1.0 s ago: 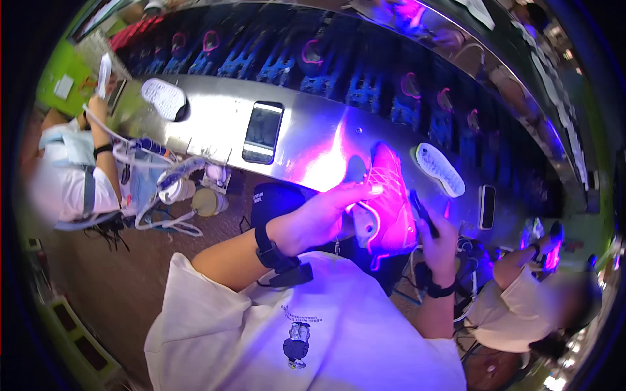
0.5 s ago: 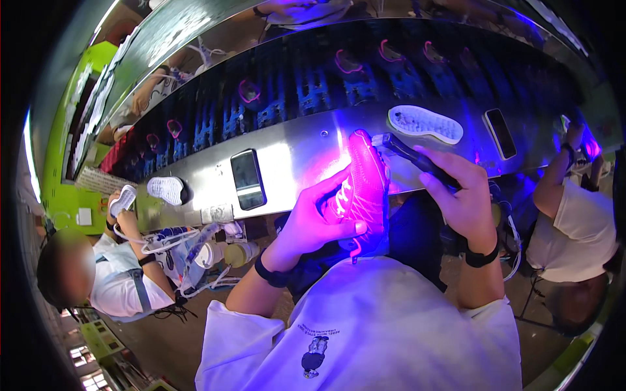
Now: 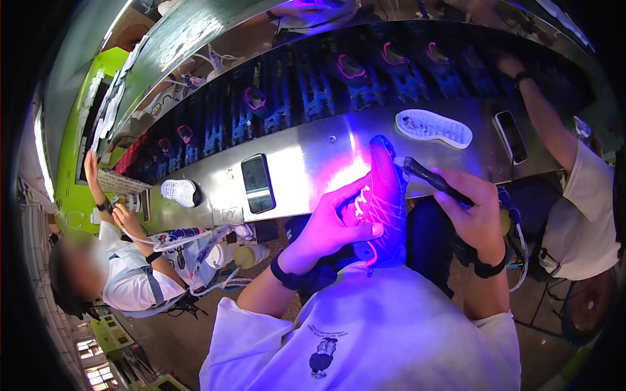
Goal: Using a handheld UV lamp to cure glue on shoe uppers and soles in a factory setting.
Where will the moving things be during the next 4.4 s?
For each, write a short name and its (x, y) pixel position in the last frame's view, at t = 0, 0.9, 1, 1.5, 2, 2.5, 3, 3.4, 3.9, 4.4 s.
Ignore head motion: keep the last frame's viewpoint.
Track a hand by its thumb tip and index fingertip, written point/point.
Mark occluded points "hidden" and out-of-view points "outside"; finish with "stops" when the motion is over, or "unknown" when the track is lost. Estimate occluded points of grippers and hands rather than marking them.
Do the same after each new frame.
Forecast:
dark shoe upper with pink laces: (383, 203) (372, 205) (372, 205) (368, 186) (381, 192) (308, 76) (323, 59) (321, 67) (317, 79) (317, 79)
dark shoe upper with pink laces: (394, 56) (394, 56) (394, 56) (394, 56) (394, 56) (394, 56) (394, 56) (394, 56) (390, 51) (376, 165)
black-handled glue brush: (435, 181) (422, 178) (424, 182) (449, 212) (449, 218) (457, 178) (468, 175) (460, 174) (467, 189) (457, 171)
left hand: (380, 232)/(377, 177) (367, 233)/(364, 177) (368, 232)/(366, 179) (346, 196)/(369, 186) (370, 205)/(393, 210) (317, 83)/(302, 75) (343, 66)/(321, 53) (349, 89)/(327, 67) (381, 82)/(370, 49) (361, 198)/(357, 151)
right hand: (439, 195)/(437, 171) (428, 195)/(423, 169) (431, 199)/(426, 173) (446, 230)/(447, 206) (458, 236)/(454, 207) (458, 199)/(460, 180) (467, 195)/(466, 184) (460, 192)/(461, 180) (466, 201)/(468, 191) (454, 190)/(455, 178)

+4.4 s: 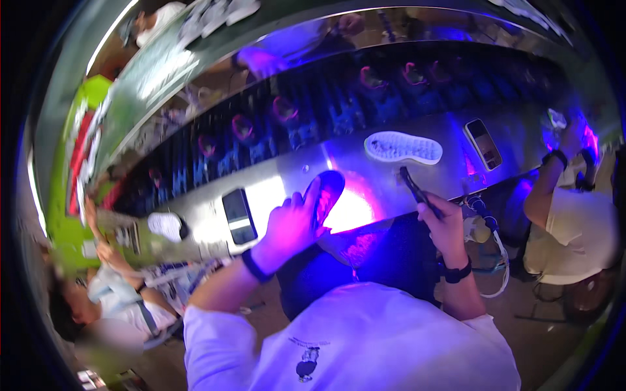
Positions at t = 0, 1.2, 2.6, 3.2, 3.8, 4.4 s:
dark shoe upper with pink laces: (324, 200) (335, 230) (336, 232) (325, 242) (334, 231) (351, 235)
black-handled glue brush: (418, 192) (405, 216) (414, 246) (404, 225) (398, 205) (403, 213)
left hand: (324, 228)/(315, 184) (339, 242)/(354, 231) (333, 232)/(342, 205) (334, 258)/(332, 222) (352, 256)/(352, 217) (357, 237)/(360, 228)
right hand: (416, 211)/(417, 198) (406, 233)/(404, 218) (413, 258)/(406, 247) (410, 240)/(406, 221) (403, 217)/(398, 203) (404, 227)/(402, 213)

